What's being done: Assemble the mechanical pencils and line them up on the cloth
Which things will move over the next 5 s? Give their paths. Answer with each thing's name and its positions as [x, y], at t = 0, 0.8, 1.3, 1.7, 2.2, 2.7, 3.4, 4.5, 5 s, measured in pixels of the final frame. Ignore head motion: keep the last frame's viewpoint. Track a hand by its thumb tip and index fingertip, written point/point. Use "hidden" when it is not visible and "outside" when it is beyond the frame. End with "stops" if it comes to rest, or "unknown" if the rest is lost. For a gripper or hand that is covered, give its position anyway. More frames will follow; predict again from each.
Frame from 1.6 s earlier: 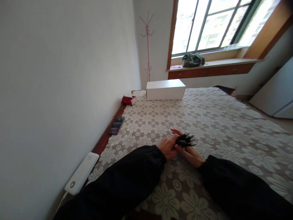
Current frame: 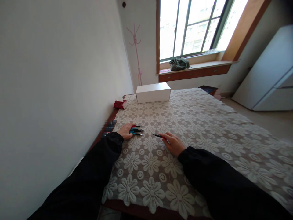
red pencil barrel with black end: [163, 138] [163, 138] [161, 138] [160, 144] [159, 143] [159, 143] [161, 142] [174, 135] [174, 135]
black pencil grip section: [157, 135] [157, 133] [154, 136] [155, 145] [155, 144] [155, 144] stops
left hand: [131, 134]/[136, 126] [138, 134]/[138, 126] [154, 138]/[156, 134] [158, 147]/[158, 146] [156, 144]/[154, 148] [157, 146]/[155, 148] [157, 145]/[156, 145] [155, 143]/[156, 144] [155, 142]/[156, 143]
right hand: [163, 139]/[158, 136] [163, 139]/[162, 136] [161, 139]/[160, 138] [161, 145]/[164, 148] [159, 147]/[160, 145] [160, 146]/[159, 146] [160, 144]/[159, 144] stops

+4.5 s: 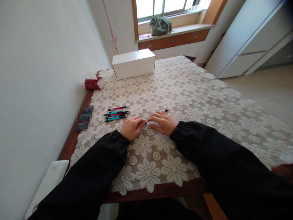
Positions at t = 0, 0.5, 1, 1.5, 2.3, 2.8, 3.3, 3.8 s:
left hand: [145, 123]/[146, 124] [144, 122]/[146, 123] [142, 121]/[143, 122] [140, 119]/[141, 120] [144, 125]/[145, 125] stops
right hand: [150, 124]/[148, 122] [152, 123]/[148, 122] [155, 120]/[151, 121] [157, 121]/[148, 121] [157, 121]/[151, 120] [154, 122]/[152, 123] stops

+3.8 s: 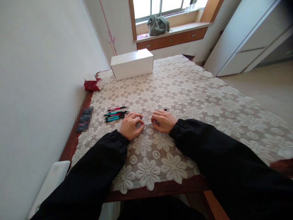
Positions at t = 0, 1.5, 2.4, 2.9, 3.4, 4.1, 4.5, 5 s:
red pencil barrel with black end: [164, 110] [157, 114] [155, 115] stops
left hand: [143, 125]/[144, 126] [138, 123]/[140, 120] [137, 120]/[140, 118] stops
right hand: [153, 123]/[152, 123] [159, 115]/[154, 115] [155, 115]/[152, 117] stops

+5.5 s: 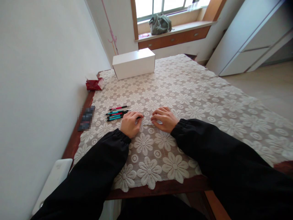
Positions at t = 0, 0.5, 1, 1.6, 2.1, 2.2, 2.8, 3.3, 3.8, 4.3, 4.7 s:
red pencil barrel with black end: [155, 115] hidden hidden [155, 115] [155, 115] [155, 115] [158, 115] [158, 115] [158, 115] [158, 115] [160, 113]
thin translucent lead tube: [149, 125] [149, 124] [149, 124] hidden hidden hidden [149, 122] [154, 124] [157, 125] [155, 126] [155, 127]
left hand: [141, 120]/[144, 119] [146, 125]/[146, 126] [147, 124]/[147, 124] [140, 119]/[142, 119] [143, 121]/[144, 120] [143, 121]/[144, 120] [144, 121]/[144, 119] [143, 125]/[144, 125] [147, 126]/[147, 126] [147, 127]/[147, 127] [141, 127]/[145, 125]
right hand: [152, 121]/[152, 121] [151, 123]/[152, 124] [151, 123]/[152, 124] [154, 118]/[156, 119] [153, 119]/[154, 120] [153, 119]/[154, 120] [152, 121]/[153, 122] [160, 113]/[158, 115] [167, 105]/[165, 105] [157, 117]/[152, 120] [162, 114]/[157, 114]

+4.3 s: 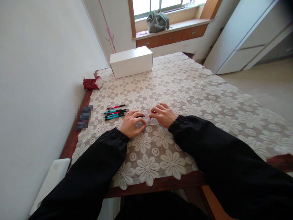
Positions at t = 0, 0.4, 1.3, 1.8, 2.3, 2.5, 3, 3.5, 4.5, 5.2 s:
red pencil barrel with black end: [156, 112] [157, 111] [162, 109] [162, 109] [162, 109] [162, 109] [162, 109] [162, 109] [154, 112] [157, 111]
thin translucent lead tube: [152, 125] [153, 125] [147, 123] [146, 123] [147, 121] [146, 120] [146, 120] [151, 120] [147, 116] [147, 115]
left hand: [145, 126]/[145, 126] [139, 126]/[142, 123] [142, 125]/[142, 124] [143, 124]/[143, 124] [143, 123]/[143, 123] [144, 122]/[144, 123] [145, 123]/[145, 124] [143, 123]/[143, 124] [141, 119]/[140, 120] [140, 119]/[140, 120]
right hand: [154, 116]/[150, 118] [159, 112]/[155, 113] [152, 122]/[151, 123] [151, 121]/[150, 123] [151, 121]/[149, 122] [151, 121]/[147, 122] [149, 122]/[145, 122] [160, 112]/[154, 110] [156, 113]/[153, 114] [157, 113]/[154, 111]

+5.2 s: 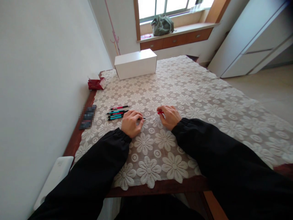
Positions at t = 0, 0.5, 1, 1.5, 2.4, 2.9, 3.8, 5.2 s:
red pencil barrel with black end: [160, 112] [156, 117] [154, 120] [153, 119] [152, 121] [155, 116] [160, 112] [169, 112]
right hand: [160, 115]/[157, 113] [156, 118]/[153, 118] [152, 122]/[150, 122] [151, 121]/[150, 122] [151, 123]/[149, 122] [155, 117]/[151, 117] [162, 115]/[158, 114] [153, 121]/[153, 122]

